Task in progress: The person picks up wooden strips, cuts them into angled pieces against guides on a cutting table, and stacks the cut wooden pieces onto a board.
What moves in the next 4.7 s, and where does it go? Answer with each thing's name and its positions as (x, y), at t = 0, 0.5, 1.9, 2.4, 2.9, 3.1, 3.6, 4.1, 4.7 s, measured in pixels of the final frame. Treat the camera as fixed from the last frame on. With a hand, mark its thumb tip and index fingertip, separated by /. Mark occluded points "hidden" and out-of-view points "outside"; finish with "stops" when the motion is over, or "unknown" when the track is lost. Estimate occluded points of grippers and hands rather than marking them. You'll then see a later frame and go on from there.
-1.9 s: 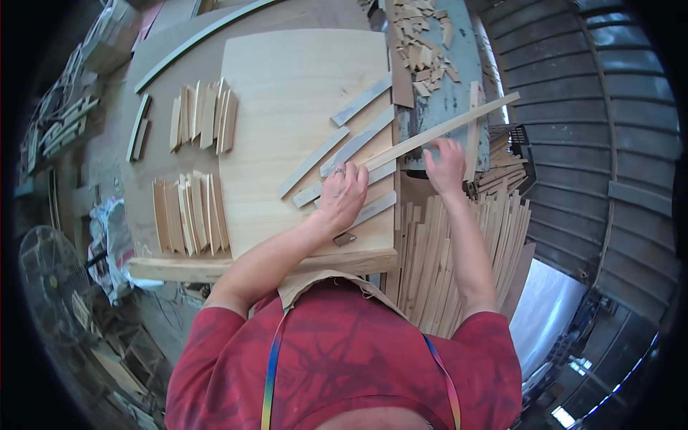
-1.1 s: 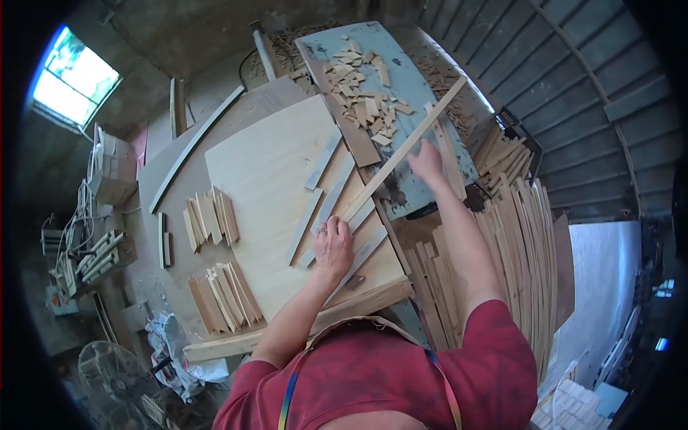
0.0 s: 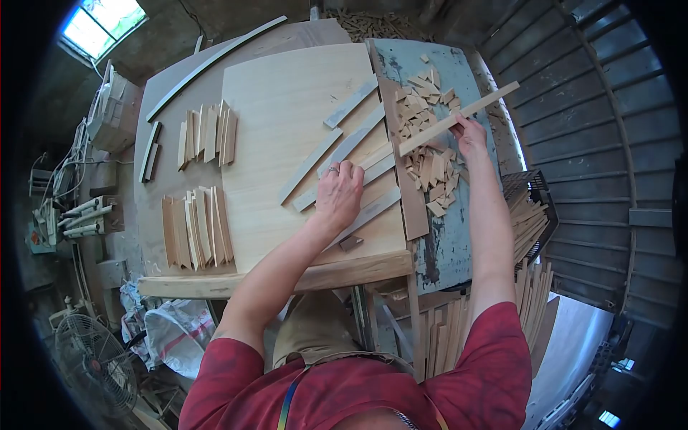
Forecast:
long pale wooden strip: (435, 130) (507, 223) (484, 314) (487, 300) (453, 348) (456, 322) (452, 313) (451, 269) (447, 188)
short angled wooden piece: hidden (375, 175) (209, 323) (218, 339) (218, 339) (218, 339) (218, 339) (218, 339) hidden
sliding wooden jig table with angled guides: (308, 150) (314, 170) (321, 262) stops
left hand: (353, 187)/(354, 178) (359, 204)/(358, 194) (203, 305)/(184, 296) (197, 331)/(186, 327) (407, 368)/(413, 388) (400, 352)/(394, 348) (392, 351)/(384, 355) (326, 306)/(329, 296) (357, 287)/(352, 276)
right hand: (458, 113)/(457, 113) (495, 247)/(497, 232) (465, 340)/(471, 322) (468, 323)/(473, 305) (465, 344)/(461, 324) (462, 325)/(457, 300) (461, 306)/(450, 287) (465, 260)/(460, 259) (453, 177)/(449, 178)

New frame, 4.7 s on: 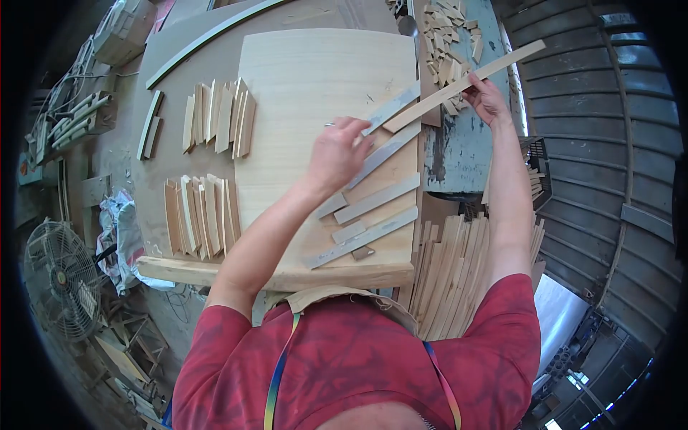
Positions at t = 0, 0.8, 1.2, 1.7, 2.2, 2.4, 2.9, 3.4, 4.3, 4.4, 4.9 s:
long pale wooden strip: (464, 84) (450, 87) (451, 85) (454, 84) (456, 89) (455, 91) (511, 151) (463, 159) (459, 172) (454, 178) (451, 174)
short angled wooden piece: hidden hidden hidden hidden hidden hidden (408, 123) (411, 121) (291, 141) (250, 156) hidden
left hand: (370, 137)/(366, 125) (392, 151)/(396, 130) (390, 146)/(394, 130) (392, 149)/(397, 129) (394, 155)/(399, 133) (394, 154)/(399, 134) (392, 155)/(397, 135) (395, 154)/(399, 132) (280, 136)/(289, 142) (248, 156)/(257, 156) (241, 128)/(251, 126)
right hand: (471, 73)/(467, 76) (451, 77)/(453, 88) (458, 68)/(465, 75) (468, 67)/(466, 75) (477, 69)/(473, 71) (480, 69)/(475, 71) (522, 151)/(516, 145) (465, 168)/(459, 145) (468, 173)/(446, 151) (463, 177)/(444, 156) (459, 180)/(447, 165)

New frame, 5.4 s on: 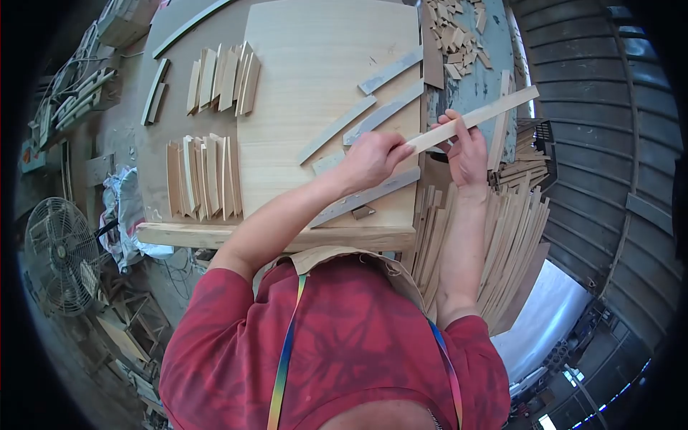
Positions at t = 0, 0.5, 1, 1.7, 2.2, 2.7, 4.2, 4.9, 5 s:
long pale wooden strip: (464, 121) (432, 115) (433, 122) (419, 128) (434, 123) (437, 121) (434, 187) (434, 168) (438, 164)
short angled wooden piece: hidden hidden hidden hidden hidden hidden (408, 128) (169, 172) hidden
left hand: (406, 147)/(400, 149) (376, 148)/(374, 131) (377, 161)/(379, 152) (376, 162)/(373, 153) (374, 165)/(376, 157) (371, 164)/(375, 158) (389, 140)/(386, 131) (180, 176)/(179, 178) (166, 168)/(167, 169)
right hand: (461, 119)/(449, 112) (445, 105)/(438, 109) (430, 121)/(429, 132) (485, 97)/(487, 98) (477, 107)/(475, 105) (478, 106)/(478, 103) (446, 182)/(436, 131) (444, 151)/(440, 113) (446, 148)/(443, 112)

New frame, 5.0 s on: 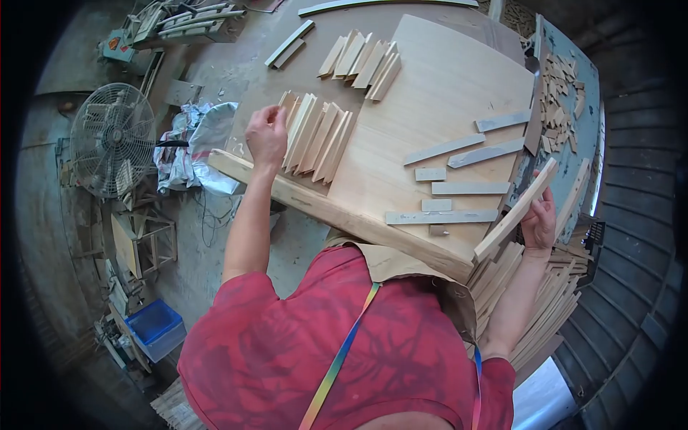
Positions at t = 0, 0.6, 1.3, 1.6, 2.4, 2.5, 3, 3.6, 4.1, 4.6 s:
long pale wooden strip: (519, 212) (519, 186) (516, 172) (525, 160) (528, 131) (529, 131) (528, 131) (524, 132) (511, 130) (516, 101)
sliding wooden jig table with angled guides: (432, 131) (432, 131) (432, 131) (432, 131) (438, 125) (439, 124) (440, 130) (446, 128) stops
left hand: (286, 110)/(284, 112) (494, 195)/(487, 208) (464, 143)/(462, 143) (469, 147)/(467, 144) (502, 152)/(504, 143) (501, 151)/(503, 143) (496, 150)/(501, 141) (509, 136)/(509, 134) (501, 130)/(499, 128) (506, 102)/(504, 98)
right hand: (531, 199)/(536, 171) (538, 191)/(541, 174) (551, 170)/(556, 165) (561, 159)/(566, 153) (547, 126)/(553, 121) (548, 127)/(553, 122) (546, 127)/(551, 123) (542, 130)/(547, 123) (534, 145)/(540, 139) (455, 231)/(459, 240)

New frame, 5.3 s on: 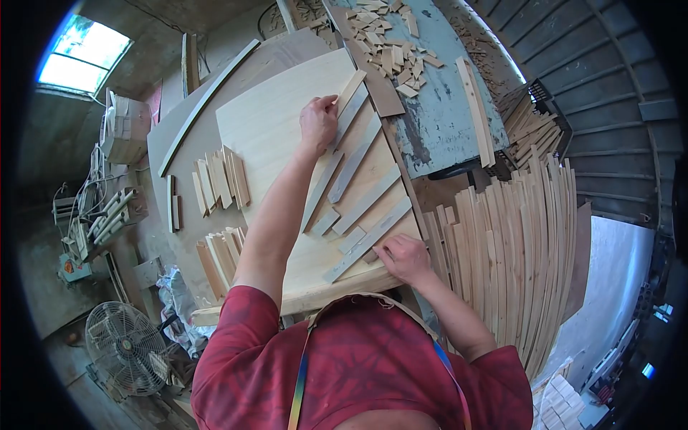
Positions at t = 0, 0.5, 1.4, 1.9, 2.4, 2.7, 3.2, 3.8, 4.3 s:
long pale wooden strip: (344, 97) (348, 92) (336, 74) (331, 113) (371, 239) (384, 222) (402, 158) (380, 176) (381, 172)
sliding wooden jig table with angled guides: (306, 172) (307, 168) (301, 147) (313, 178) (311, 186) stops
left hand: (336, 104)/(336, 99) (354, 123)/(347, 104) (343, 98)/(335, 80) (337, 109)/(332, 109) (353, 257)/(365, 254) (347, 249)/(364, 246) (327, 211)/(326, 200) (368, 207)/(367, 193) (368, 210)/(366, 192)
right hand: (378, 249)/(389, 250) (381, 255)/(390, 256) (372, 228)/(382, 234) (382, 262)/(390, 265) (400, 195)/(396, 171) (405, 202)/(415, 165) (425, 139)/(438, 122) (407, 153)/(412, 143) (402, 152)/(409, 142)

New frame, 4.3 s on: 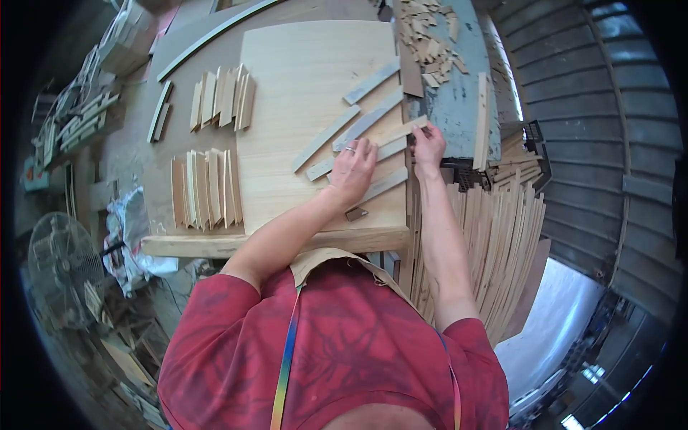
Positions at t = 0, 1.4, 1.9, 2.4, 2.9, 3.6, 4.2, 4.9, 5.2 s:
long pale wooden strip: (390, 137) (374, 127) (377, 134) (216, 141) hidden hidden hidden hidden hidden
knotty wooden strip: (483, 121) (483, 121) (483, 121) (483, 121) (483, 121) (484, 118) (494, 179) (464, 327) (369, 260)
sliding wooden jig table with angled guides: (320, 127) (321, 112) (316, 113) (319, 124) stops
left hand: (370, 165)/(374, 148) (369, 150)/(371, 133) (375, 144)/(374, 127) (211, 137)/(217, 134) (180, 184)/(180, 184) (212, 168)/(208, 162) (342, 193)/(342, 183) (389, 302)/(398, 290) (375, 270)/(378, 259)
right hand: (413, 126)/(420, 122) (364, 213)/(372, 214) (400, 123)/(406, 119) (361, 185)/(359, 180) (393, 196)/(393, 192) (478, 147)/(492, 152) (478, 208)/(479, 206) (416, 349)/(422, 340) (385, 308)/(383, 302)

